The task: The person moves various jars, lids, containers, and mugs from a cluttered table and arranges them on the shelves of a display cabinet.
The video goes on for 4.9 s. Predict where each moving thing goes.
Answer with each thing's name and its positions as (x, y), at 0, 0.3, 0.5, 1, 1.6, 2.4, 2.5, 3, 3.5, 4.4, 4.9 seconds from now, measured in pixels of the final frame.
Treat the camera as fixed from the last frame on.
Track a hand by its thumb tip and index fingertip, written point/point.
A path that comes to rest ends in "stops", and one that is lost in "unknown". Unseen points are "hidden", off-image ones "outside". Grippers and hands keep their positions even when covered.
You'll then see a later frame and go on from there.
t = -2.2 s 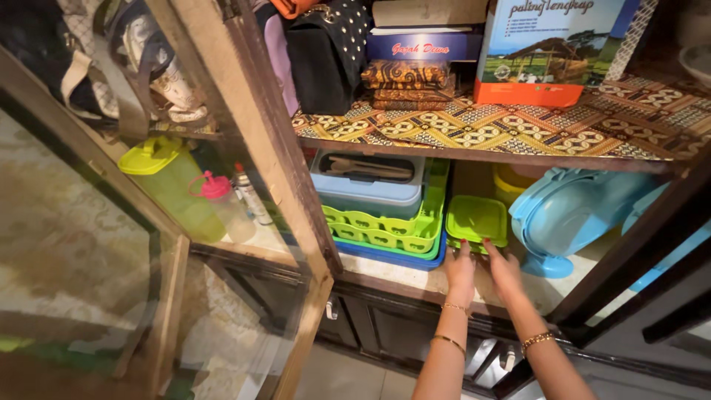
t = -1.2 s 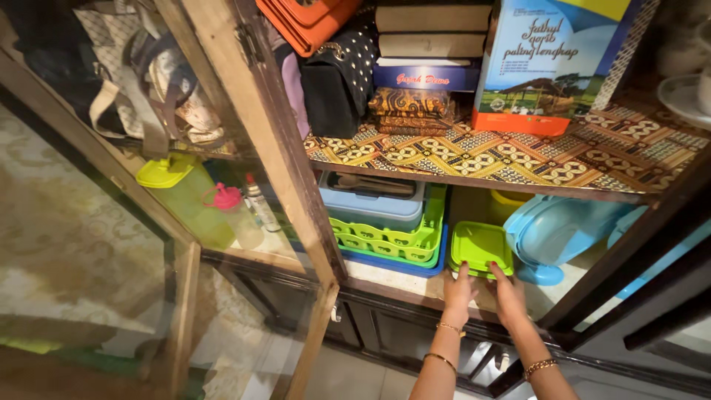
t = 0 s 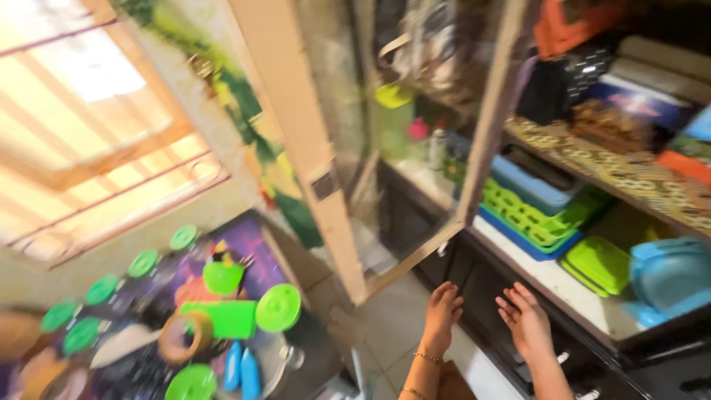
small green plastic cup: (280, 313) (280, 313) (280, 313) (280, 313) (280, 313) (280, 313) (282, 310) (288, 308) (283, 308) outside outside
small green round lid with knob: (279, 307) (279, 307) (279, 307) (279, 307) (279, 307) (279, 307) (280, 304) (284, 305) (283, 304) outside outside
left hand: (451, 289)/(451, 283) (399, 316)/(398, 307) (371, 336)/(369, 326) (286, 371)/(285, 362) outside outside outside (200, 387)/(201, 382) (273, 314)/(264, 311) outside outside
right hand: (515, 294)/(514, 283) (477, 304)/(471, 293) (451, 311)/(445, 303) (384, 309)/(377, 303) (313, 311)/(310, 307) (287, 312)/(286, 306) (287, 307)/(290, 301) (291, 301)/(305, 285) (300, 304)/(288, 279) outside/(179, 397) outside

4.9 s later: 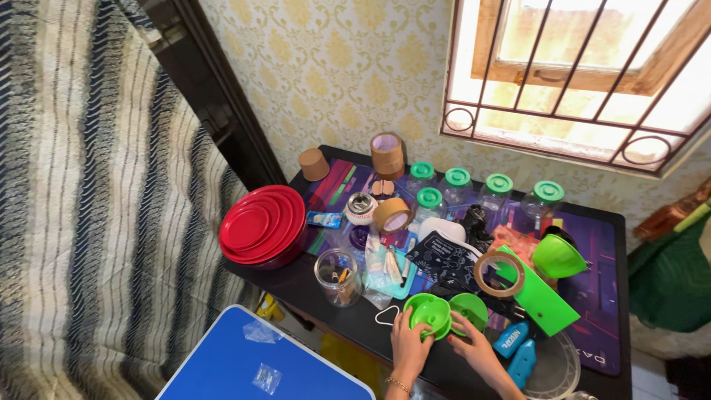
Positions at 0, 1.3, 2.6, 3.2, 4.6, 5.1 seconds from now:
small green plastic cup: (427, 319) (434, 314) (432, 312) (432, 310) (420, 305) (420, 305)
small green round lid with knob: (430, 317) (436, 310) (431, 307) (431, 307) (420, 302) (420, 302)
larger green plastic mug: (558, 257) (558, 257) (558, 257) (561, 255) (477, 351) (480, 350)
left hand: (433, 336)/(428, 329) (452, 337)/(425, 293) (446, 336)/(421, 290) (446, 335)/(422, 291) (459, 309)/(458, 289) (461, 303)/(461, 298)
right hand: (450, 338)/(450, 312) (457, 350)/(456, 321) (575, 269)/(600, 252) (566, 269)/(573, 266) (493, 383)/(495, 370) (493, 383)/(496, 371)

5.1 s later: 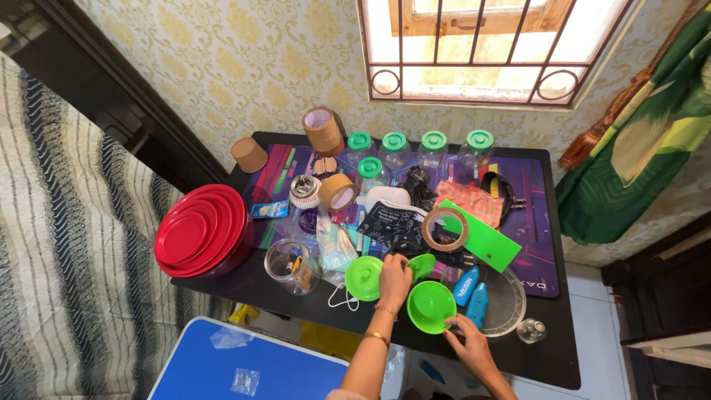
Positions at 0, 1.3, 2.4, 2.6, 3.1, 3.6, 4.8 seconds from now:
larger green plastic mug: (431, 307) (426, 310) (417, 310) (418, 311) (417, 311) (422, 311) (417, 306)
larger green notched lid: (420, 267) (425, 304) (417, 306) (418, 308) (417, 307) (422, 306) (417, 303)
left hand: (407, 268)/(406, 263) (424, 311)/(418, 296) (415, 331)/(395, 295) (414, 332)/(398, 295) (410, 329)/(399, 299) (424, 316)/(411, 298) (387, 295)/(370, 255)
right hand: (447, 333)/(448, 322) (448, 317)/(447, 306) (419, 314)/(425, 300) (420, 312)/(425, 301) (419, 312)/(423, 301) (438, 320)/(444, 301) (444, 316)/(439, 317)

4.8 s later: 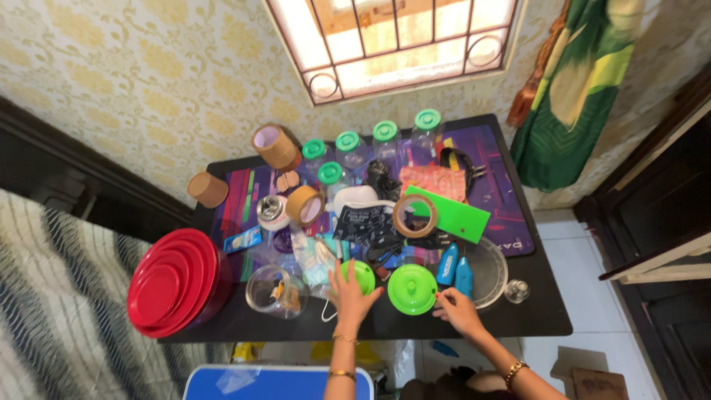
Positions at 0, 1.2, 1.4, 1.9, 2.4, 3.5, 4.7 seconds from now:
small green plastic cup: (355, 280) (439, 253) (503, 265) (698, 320) outside outside outside
small green round lid with knob: (355, 277) (440, 250) (505, 262) (699, 316) outside outside outside
larger green plastic mug: (412, 292) (489, 280) (552, 293) outside outside outside outside
larger green notched lid: (412, 289) (492, 276) (556, 289) outside outside outside outside
left hand: (380, 290)/(354, 257) (447, 278)/(430, 232) (508, 290)/(499, 238) (677, 352)/(691, 292) outside outside outside
right hand: (440, 294)/(436, 297) (518, 299)/(516, 297) (584, 319)/(577, 320) outside outside outside outside

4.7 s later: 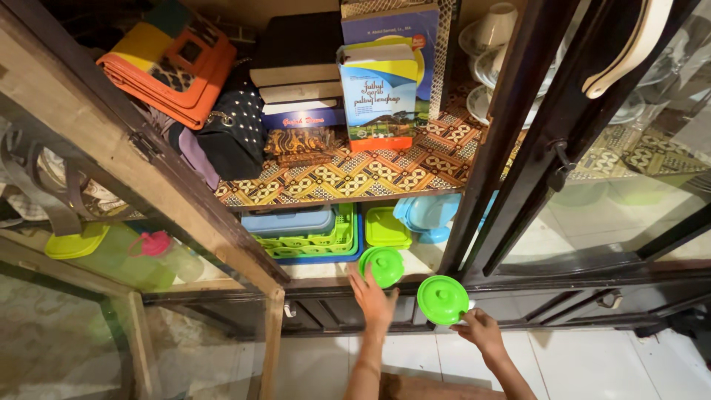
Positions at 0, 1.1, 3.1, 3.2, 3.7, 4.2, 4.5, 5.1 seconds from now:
small green plastic cup: (381, 270) (388, 279) (388, 279) (388, 279) (388, 279) (398, 267) (408, 264) (411, 272)
small green round lid with knob: (381, 266) (388, 274) (388, 274) (388, 274) (388, 274) (398, 263) (409, 261) (413, 268)
larger green plastic mug: (443, 303) (430, 322) (488, 314) (498, 315) (529, 312) (574, 282) (600, 285) (665, 297)
larger green notched lid: (443, 299) (431, 319) (491, 311) (501, 312) (532, 309) (577, 276) (604, 280) (672, 292)
wood-framed glass cabinet door: (617, 156) (617, 156) outside stops
left hand: (398, 289)/(369, 265) (415, 339)/(414, 333) (464, 330)/(462, 317) (474, 332)/(469, 317) (510, 331)/(498, 307) (398, 282)/(381, 276) (404, 273)/(386, 270) (404, 281)/(391, 271)
right hand: (464, 311)/(464, 318) (459, 318)/(461, 325) outside outside (561, 329)/(545, 321) (607, 296)/(583, 291) (635, 299)/(609, 294) (702, 310)/(673, 307)

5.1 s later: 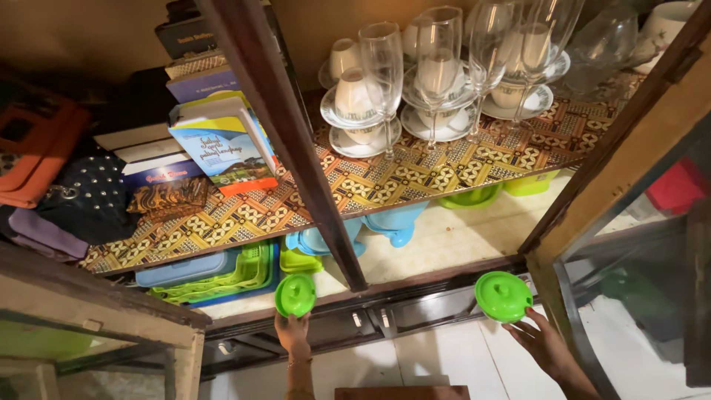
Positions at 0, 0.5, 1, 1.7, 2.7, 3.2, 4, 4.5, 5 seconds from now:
small green plastic cup: (295, 299) (369, 310) (395, 262) (389, 259) (382, 256) (370, 258) (370, 258) (370, 258) hidden
small green round lid with knob: (295, 294) (369, 306) (395, 258) (388, 255) (382, 252) (369, 253) (369, 253) (369, 253) hidden
larger green plastic mug: (502, 300) (472, 287) (441, 260) (429, 251) (413, 257) (413, 257) (413, 257) (413, 257) hidden
larger green notched lid: (503, 296) (471, 282) (441, 253) (428, 246) (411, 251) (411, 251) (411, 251) (411, 251) hidden
left hand: (292, 307)/(283, 299) (361, 318)/(353, 310) (396, 269)/(379, 266) (406, 277)/(411, 254) (393, 266)/(396, 247) (405, 290)/(388, 277) outside outside outside
right hand: (529, 308)/(516, 307) (497, 288)/(488, 289) (461, 258)/(452, 259) (446, 256)/(443, 254) (446, 272)/(441, 270) (470, 295)/(463, 288) (423, 375)/(412, 360) outside outside

